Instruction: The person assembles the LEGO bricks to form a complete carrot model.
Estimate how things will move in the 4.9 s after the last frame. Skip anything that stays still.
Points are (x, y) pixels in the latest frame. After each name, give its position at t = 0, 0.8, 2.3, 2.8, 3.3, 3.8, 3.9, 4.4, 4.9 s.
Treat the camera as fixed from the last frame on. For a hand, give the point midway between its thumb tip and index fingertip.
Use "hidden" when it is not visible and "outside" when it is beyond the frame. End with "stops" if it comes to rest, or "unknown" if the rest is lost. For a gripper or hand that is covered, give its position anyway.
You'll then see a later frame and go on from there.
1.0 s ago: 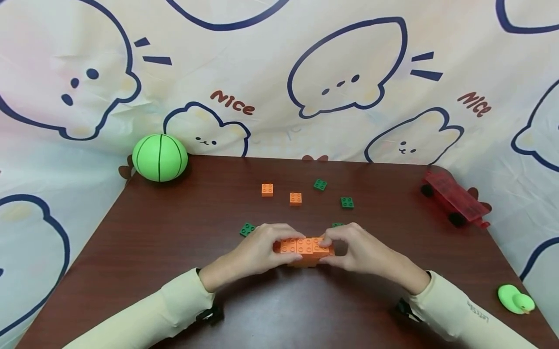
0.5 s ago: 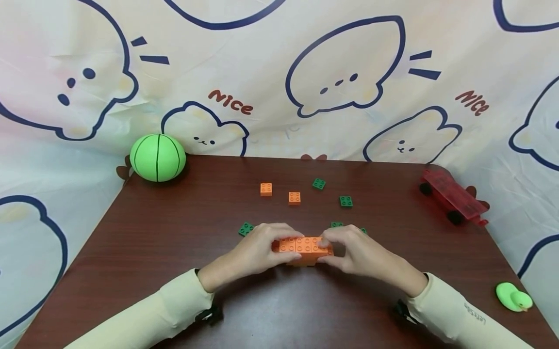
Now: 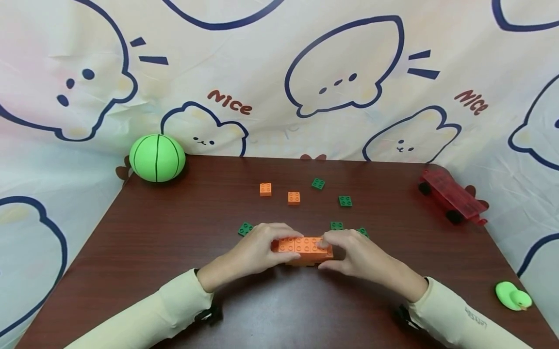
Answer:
small orange brick: (266, 189) (266, 189) (266, 191) (276, 200) (289, 234) stops
left hand: (298, 247) (297, 247) (264, 193) (271, 201) (285, 235) (287, 239) stops
right hand: (315, 260) (311, 255) (299, 254) (299, 252) (299, 253) (301, 249) stops

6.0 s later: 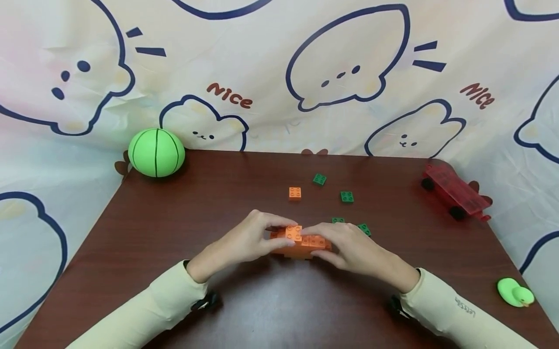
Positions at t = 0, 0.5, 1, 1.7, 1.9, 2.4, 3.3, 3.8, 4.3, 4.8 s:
small orange brick: (295, 193) (295, 193) (295, 193) (295, 193) (295, 193) (294, 193) (317, 227) (311, 233) stops
right hand: (301, 246) (300, 247) (299, 242) (301, 240) (301, 215) (287, 196) (314, 234) (307, 245) stops

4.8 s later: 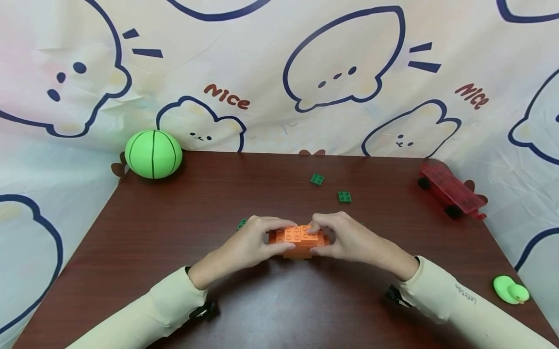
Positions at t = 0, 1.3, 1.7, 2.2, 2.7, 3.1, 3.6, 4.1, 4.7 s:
small green plate: (336, 224) (336, 224) (336, 224) (336, 224) (336, 224) (338, 228) (325, 235) stops
right hand: (305, 245) (307, 249) (300, 245) (301, 249) (332, 230) (326, 231) (317, 243) stops

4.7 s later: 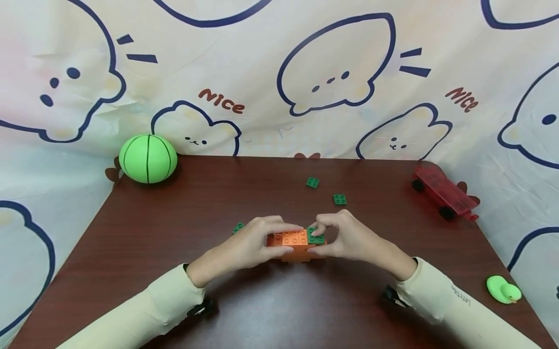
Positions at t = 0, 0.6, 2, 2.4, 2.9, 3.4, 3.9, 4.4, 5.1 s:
small green plate: (238, 228) (238, 228) (273, 226) (280, 234) stops
small green plate: hidden hidden hidden hidden hidden hidden hidden (353, 233) (338, 211)
left hand: (293, 241) (292, 240) (273, 230) (281, 237) stops
right hand: (310, 248) (301, 245) (296, 247) (297, 247) (297, 246) (297, 246) (297, 247) (341, 229) (328, 218)

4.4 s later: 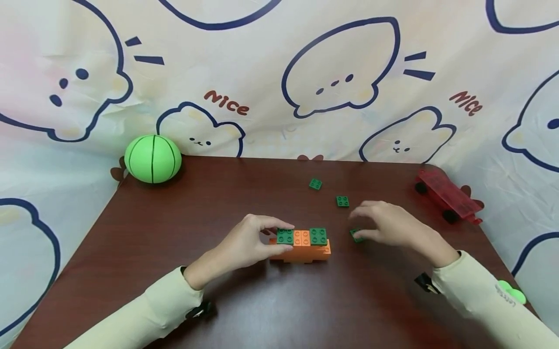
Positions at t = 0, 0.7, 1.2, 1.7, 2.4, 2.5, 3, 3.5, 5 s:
small green plate: (356, 235) (341, 212) (303, 235) (301, 236) stops
small green plate: (342, 202) (342, 202) (342, 202) (342, 202) (342, 202) (342, 202) (342, 202) (334, 206) (328, 233)
left hand: (286, 239) (287, 240) (286, 239) (286, 239) (287, 240) (287, 240) (297, 238) (304, 241) (304, 242)
right hand: (344, 231) (331, 220) (294, 243) (299, 250) (303, 253) (302, 253) (335, 204) (329, 211) (325, 246)

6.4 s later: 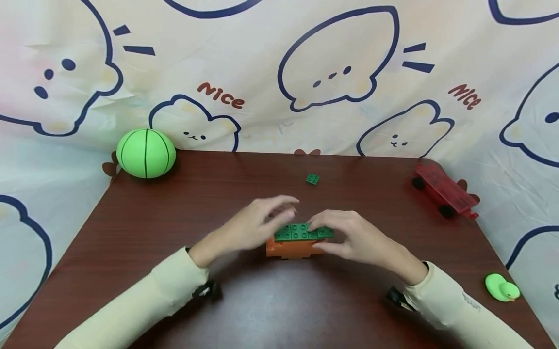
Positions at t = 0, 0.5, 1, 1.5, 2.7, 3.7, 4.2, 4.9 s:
small green plate: (313, 179) (313, 179) (304, 183) (271, 205) (272, 236) (275, 232) stops
left hand: (292, 208) (295, 179) (295, 190) (269, 207) (275, 237) (277, 237) (279, 235) (270, 243)
right hand: (306, 241) (306, 241) (306, 242) (298, 242) (297, 242) stops

